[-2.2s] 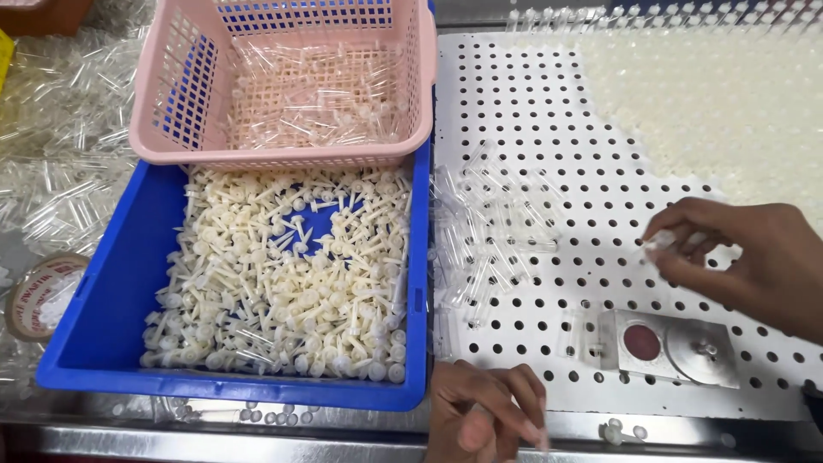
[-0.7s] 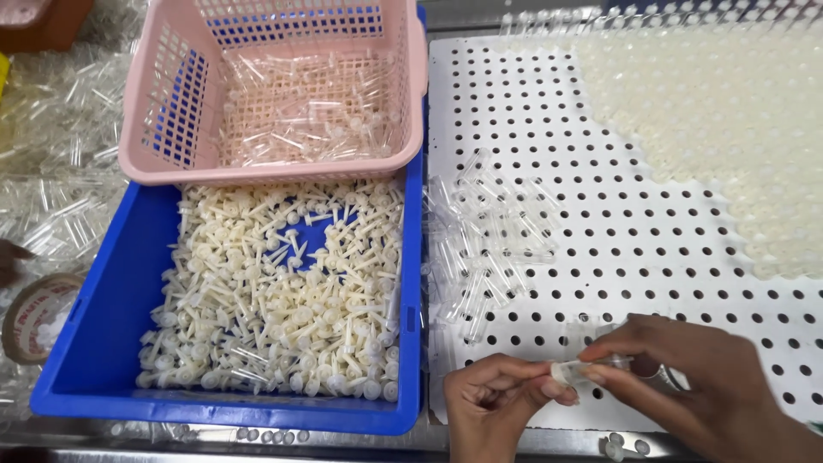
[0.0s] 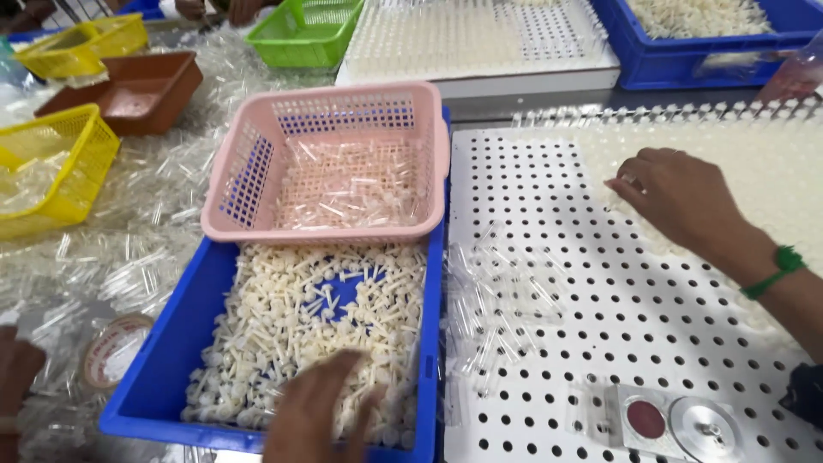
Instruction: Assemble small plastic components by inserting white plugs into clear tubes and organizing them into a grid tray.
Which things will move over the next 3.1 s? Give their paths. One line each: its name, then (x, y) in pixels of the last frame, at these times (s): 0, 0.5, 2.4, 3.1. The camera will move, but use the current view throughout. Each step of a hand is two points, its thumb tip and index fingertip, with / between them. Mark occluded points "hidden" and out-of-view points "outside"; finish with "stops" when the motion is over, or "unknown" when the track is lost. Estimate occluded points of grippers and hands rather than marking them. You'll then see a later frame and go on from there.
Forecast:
left hand: (390, 393)/(366, 356) (383, 413)/(404, 326) unknown
right hand: (610, 187)/(626, 187) (546, 264)/(545, 248) (647, 263)/(640, 265) (693, 356)/(683, 342)

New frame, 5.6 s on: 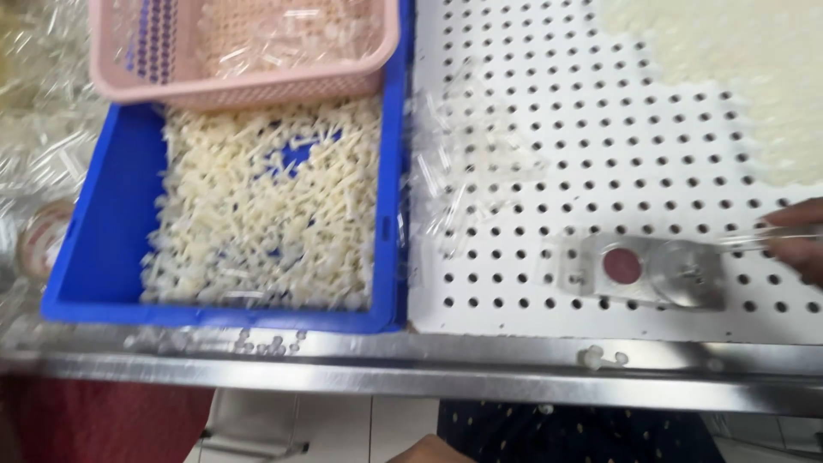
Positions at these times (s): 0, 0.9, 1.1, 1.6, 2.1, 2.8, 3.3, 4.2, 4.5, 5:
handful of white plugs: hidden (535, 282) (544, 279) (533, 273) (528, 274) (529, 292) (534, 284) (537, 297) (537, 301) (536, 293)
clear plastic tube: hidden (674, 257) (668, 265) (643, 268) (630, 267) (701, 14) hidden hidden hidden hidden
white plastic plug: hidden (567, 236) (564, 240) (602, 259) (592, 266) (683, 16) hidden hidden hidden hidden
clear plastic tube: hidden hidden hidden hidden hidden hidden hidden (687, 177) (668, 243) (647, 252)
white plastic plug: hidden hidden hidden hidden hidden hidden hidden (564, 242) (573, 239) (596, 254)
left hand: (479, 461)/outside (560, 238)/(589, 208) (547, 217)/(575, 220) (588, 245)/(579, 256) (583, 251)/(563, 264) (546, 241)/(559, 240) (533, 234)/(557, 233) (550, 233)/(578, 237) (559, 230)/(594, 221) (586, 255)/(582, 258)

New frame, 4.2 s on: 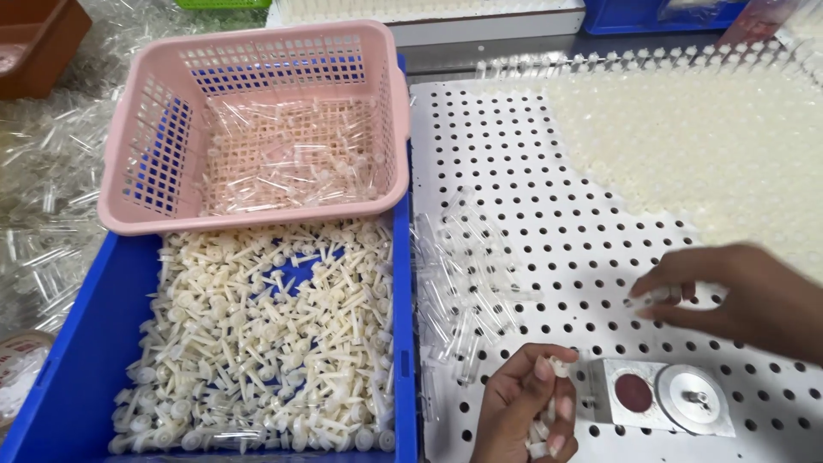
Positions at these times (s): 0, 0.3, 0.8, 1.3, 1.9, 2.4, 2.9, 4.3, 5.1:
handful of white plugs: (541, 427) (543, 435) (541, 425) (535, 418) (510, 409) (503, 389) (553, 395) (512, 388) (514, 419)
clear plastic tube: (653, 297) (652, 363) (635, 374) (611, 370) hidden hidden hidden hidden hidden
white plastic plug: (558, 367) (568, 367) (592, 383) (581, 376) hidden hidden hidden hidden hidden
left hand: (545, 359)/(570, 360) (554, 360)/(583, 346) (582, 384)/(579, 385) (568, 379)/(572, 385) (515, 359)/(526, 323) (484, 353)/(512, 360) (540, 369)/(548, 373) (572, 377)/(567, 382) (505, 361)/(533, 358)
right hand: (641, 319)/(637, 294) (667, 376)/(644, 353) (674, 402)/(648, 367) (623, 390)/(609, 354) (586, 183)/(593, 156) (559, 289)/(518, 273) unknown

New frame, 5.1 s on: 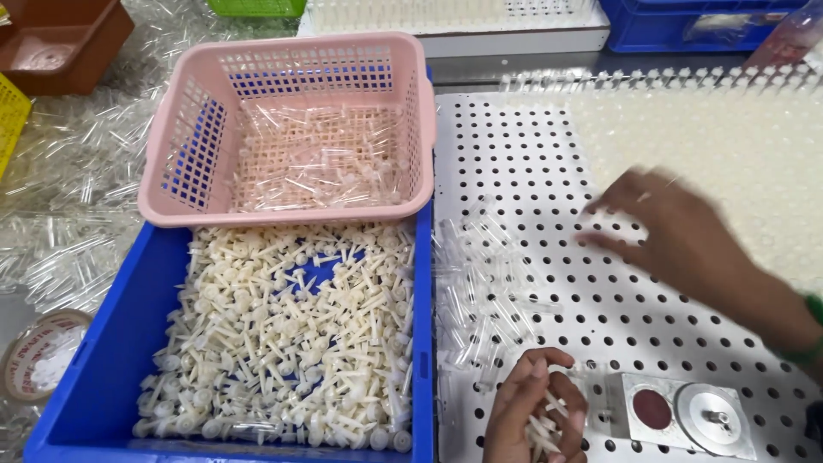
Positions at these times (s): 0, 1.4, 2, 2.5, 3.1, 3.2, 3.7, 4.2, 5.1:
handful of white plugs: (545, 424) (553, 413) (548, 409) (551, 402) (550, 384) (550, 393) (558, 422) (554, 417) (536, 413)
clear plastic tube: hidden (671, 389) (650, 395) (669, 196) hidden hidden hidden hidden hidden
white plastic plug: hidden (618, 394) (614, 399) (651, 202) hidden hidden hidden hidden hidden
clear plastic tube: hidden hidden hidden hidden hidden hidden (680, 329) (671, 402) (682, 214)
white plastic plug: hidden hidden hidden hidden hidden hidden (581, 399) (616, 402) (658, 218)
left hand: (538, 366)/(566, 364) (606, 388)/(600, 396) (604, 398)/(591, 404) (521, 348)/(552, 336) (528, 357)/(551, 349) (527, 358)/(551, 362) (543, 360)/(572, 386) (606, 402)/(607, 407) (545, 376)/(553, 369)
right hand: (588, 239)/(601, 205) (681, 412)/(661, 383) (669, 410)/(652, 387) (671, 203)/(680, 193) (562, 265)/(539, 253) (564, 282)/(536, 271) (687, 356)/(674, 333) (698, 426)/(670, 395) (683, 233)/(682, 224)

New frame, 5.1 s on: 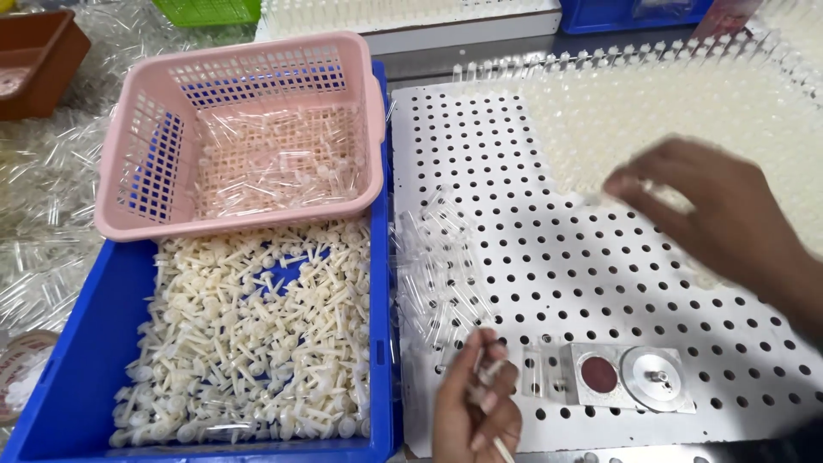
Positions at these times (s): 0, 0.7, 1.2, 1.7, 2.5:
handful of white plugs: (489, 392) (484, 385) (488, 409) (492, 412) (495, 414)
clear plastic tube: hidden hidden (620, 300) (615, 379) (627, 281)
white plastic plug: hidden hidden (521, 385) (552, 379) (562, 415)
left hand: (496, 357)/(504, 349) (472, 371)/(495, 362) (525, 381)/(529, 372) (544, 379)/(545, 375) (548, 413)/(551, 406)
right hand: (616, 211)/(617, 202) (522, 309)/(483, 307) (621, 319)/(619, 296) (634, 396)/(612, 369) (636, 294)/(631, 287)

